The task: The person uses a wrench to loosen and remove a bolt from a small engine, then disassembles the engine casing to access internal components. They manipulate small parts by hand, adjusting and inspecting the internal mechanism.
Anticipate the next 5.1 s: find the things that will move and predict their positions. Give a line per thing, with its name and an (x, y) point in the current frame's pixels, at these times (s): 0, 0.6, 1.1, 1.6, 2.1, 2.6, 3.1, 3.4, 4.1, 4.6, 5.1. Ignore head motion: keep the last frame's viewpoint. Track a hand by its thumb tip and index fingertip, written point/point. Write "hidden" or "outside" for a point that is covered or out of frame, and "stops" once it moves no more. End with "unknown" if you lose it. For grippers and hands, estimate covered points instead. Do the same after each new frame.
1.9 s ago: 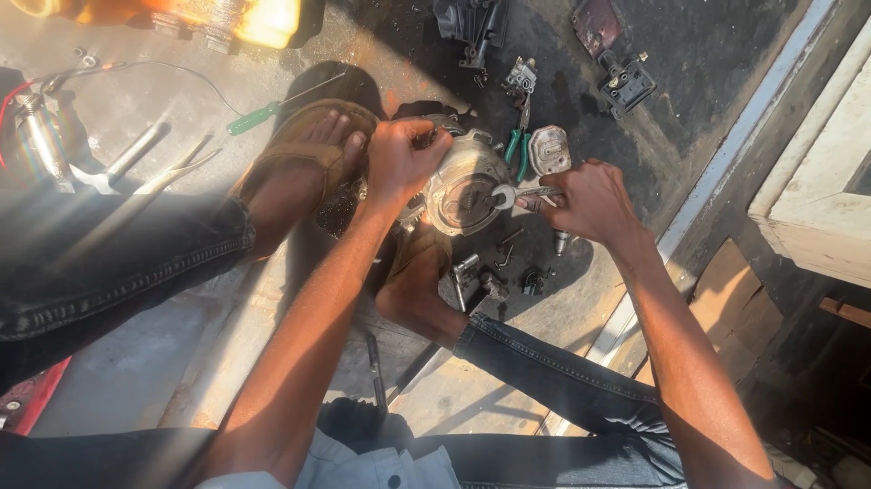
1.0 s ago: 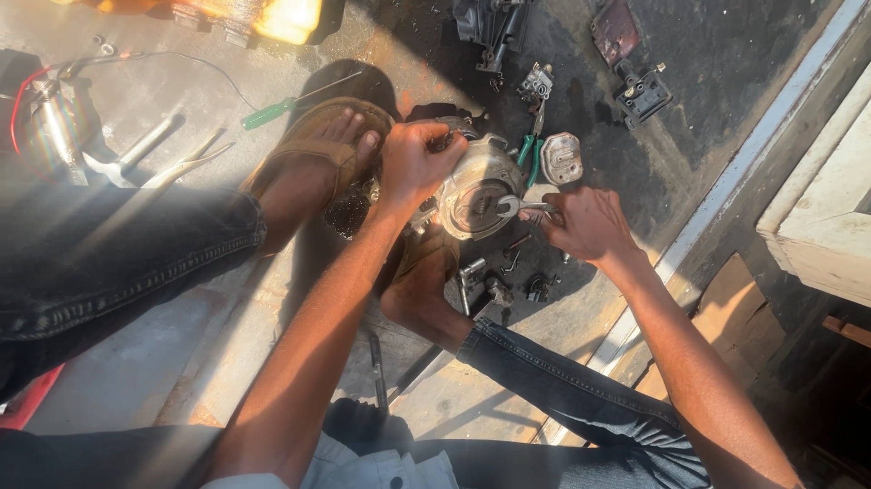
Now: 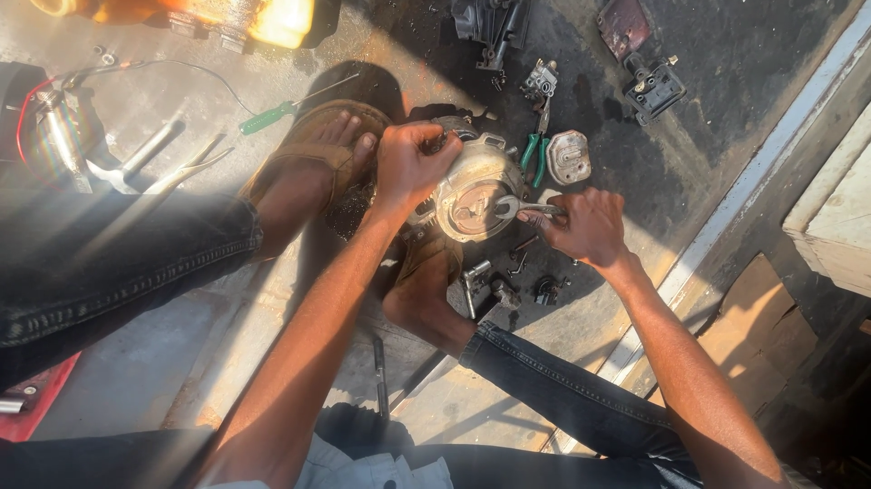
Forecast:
small metal engine with round clutch housing: (471, 187) (462, 189) (458, 196) (469, 184) (488, 181) (494, 178) (500, 171) (502, 175) (484, 172) (480, 169) (480, 160)
left hand: (458, 135)/(452, 144) (445, 138)/(441, 154) (444, 145)/(436, 162) (453, 137)/(449, 154) (474, 138)/(471, 154) (487, 134)/(478, 154) (494, 124)/(474, 143) (501, 124)/(477, 136) (486, 118)/(465, 132) (483, 114)/(464, 121) (481, 107)/(456, 122)
right hand: (525, 218)/(561, 228) (523, 222)/(555, 228) (512, 229)/(543, 238) (522, 210)/(549, 211) (529, 214)/(558, 222) (535, 218)/(559, 228) (539, 215)/(556, 208) (541, 220)/(557, 210) (544, 202)/(545, 216) (528, 221)/(535, 216) (521, 206)/(526, 199)

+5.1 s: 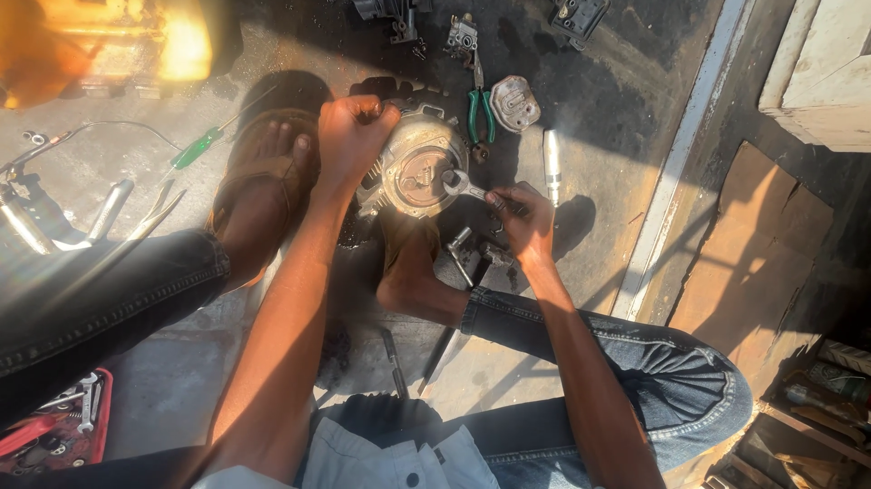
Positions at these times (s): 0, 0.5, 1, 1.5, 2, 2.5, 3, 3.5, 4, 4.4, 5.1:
silver open-end wrench: (482, 194) (485, 185) (486, 179) (487, 172) (490, 168) (494, 175) (508, 158) (507, 163) (508, 178) stops
small metal engine with round clutch housing: (415, 163) (422, 154) (425, 147) (430, 140) (435, 135) (443, 130) (447, 127) stops
left hand: (396, 104)/(374, 129) (399, 97)/(380, 125) (401, 90)/(383, 118) (405, 83)/(387, 113) (411, 77)/(397, 104) (416, 79)/(407, 105) (420, 74)/(402, 103) (421, 74)/(407, 103) (431, 73)/(412, 94) (437, 66)/(413, 90) (443, 60)/(411, 76)
right hand: (486, 199)/(490, 190) (492, 191)/(490, 185) (492, 184)/(490, 176) (489, 172)/(499, 186) (479, 170)/(503, 199) (485, 177)/(494, 188) (499, 159)/(515, 170) (501, 170)/(516, 180) (497, 180)/(518, 177) stops

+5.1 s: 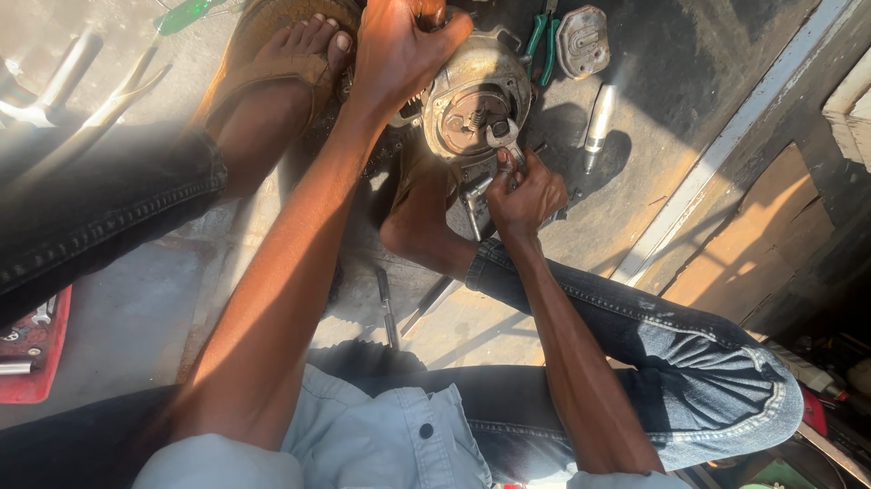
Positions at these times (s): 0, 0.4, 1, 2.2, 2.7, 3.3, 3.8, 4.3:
silver open-end wrench: (513, 151) (511, 153) (496, 138) (505, 130) (504, 126) (510, 135) (508, 138) (507, 147)
left hand: (470, 10)/(427, 22) (484, 17)/(441, 15) (469, 15)/(442, 25) (464, 25)/(429, 46) (468, 31)/(431, 55) (466, 33)/(430, 57) (477, 26)/(441, 42) (486, 29)/(455, 32)
right hand: (503, 156)/(528, 154) (499, 156)/(527, 158) (477, 145)/(511, 165) (476, 140)/(515, 127) (474, 141)/(522, 119) (483, 149)/(532, 152) (483, 145)/(522, 135) (492, 149)/(515, 138)

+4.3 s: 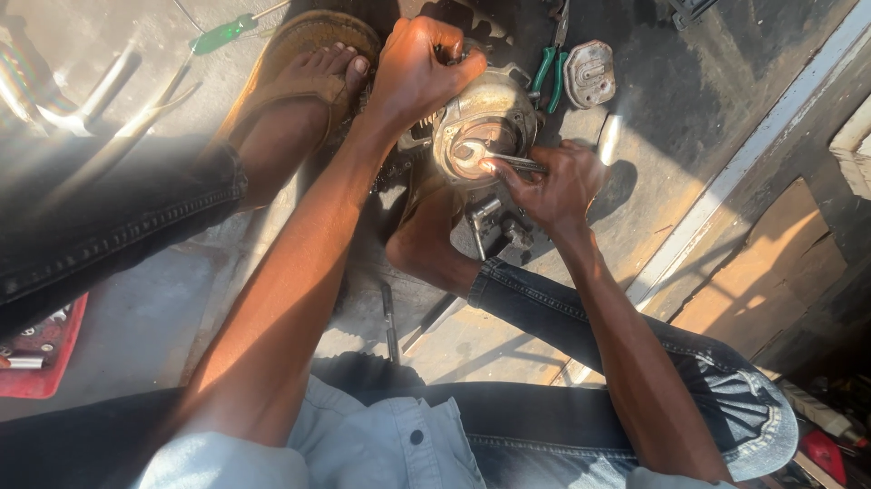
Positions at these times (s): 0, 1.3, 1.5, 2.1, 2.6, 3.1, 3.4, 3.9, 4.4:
silver open-end wrench: (509, 160) (486, 177) (492, 176) (631, 173) (514, 163) hidden hidden hidden hidden
small metal engine with round clutch housing: (476, 125) (475, 137) (474, 135) (466, 106) (466, 106) (466, 106) (473, 95) (472, 60) (494, 60)
left hand: (489, 45)/(459, 47) (509, 62)/(485, 43) (498, 72)/(469, 69) (471, 9)/(440, 28) outside outside outside (410, 116)/(415, 13) (435, 134)/(428, 15)
right hand: (493, 162)/(517, 153) (477, 189)/(505, 201) (479, 183)/(512, 181) (640, 183)/(630, 192) (522, 173)/(521, 168) (512, 145)/(539, 90) (523, 96)/(530, 65) (546, 35)/(537, 34) (580, 34)/(557, 34)

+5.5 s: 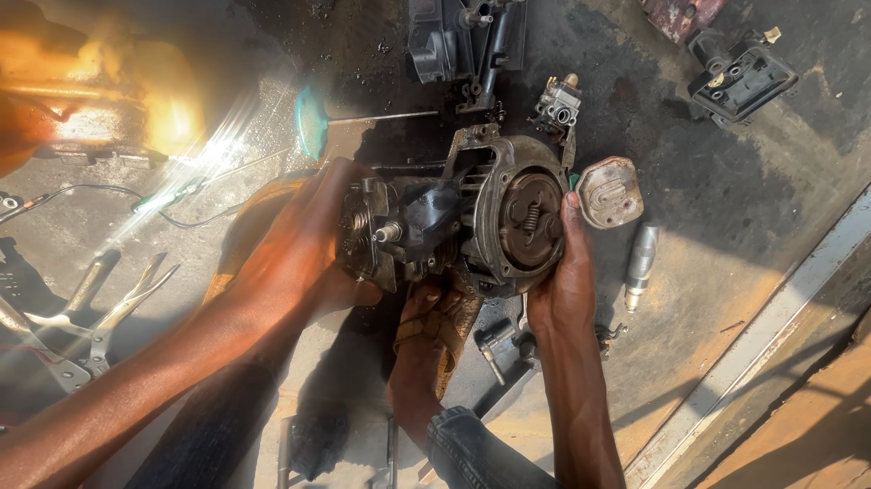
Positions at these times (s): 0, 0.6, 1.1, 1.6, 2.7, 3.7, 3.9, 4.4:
small metal engine with round clutch housing: (465, 217) (446, 214) (421, 219) (404, 214) (445, 206) stops
small black ignition coil: (607, 340) (607, 340) (607, 340) (602, 342) (460, 309) (389, 320) (402, 313) (412, 282)
left hand: (377, 292)/(373, 183) (354, 279)/(330, 178) (358, 283)/(336, 191) (352, 291)/(336, 206) (444, 350)/(461, 282) (366, 335)/(376, 281) (380, 325)/(392, 267) (384, 312)/(402, 249)
right hand: (573, 207)/(547, 196) (537, 198)/(534, 172) (536, 250)/(535, 210) (583, 351)/(629, 350) (439, 361)/(519, 288) (398, 347)/(403, 291) (396, 352)/(416, 286) (411, 321)/(439, 272)

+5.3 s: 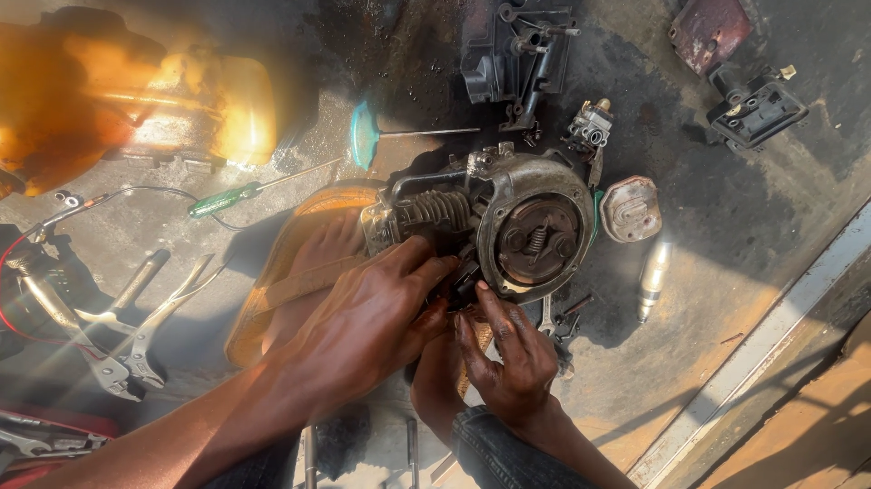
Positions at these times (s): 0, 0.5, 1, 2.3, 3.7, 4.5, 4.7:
small black ignition coil: (460, 280) (460, 278) (457, 271) (476, 276) (473, 273) (458, 323) (443, 314)
left hand: (446, 318)/(449, 260) (432, 303)/(445, 263) (417, 297)/(437, 262) (437, 302)/(456, 259) (444, 304)/(458, 253) (414, 333)/(431, 292) (419, 329)/(426, 290)
right hand: (464, 317)/(484, 285) (462, 308)/(471, 283) (462, 311)/(455, 299) (482, 310)/(474, 308) (485, 298)/(486, 298) (455, 348)/(463, 348) (461, 334)/(463, 331)

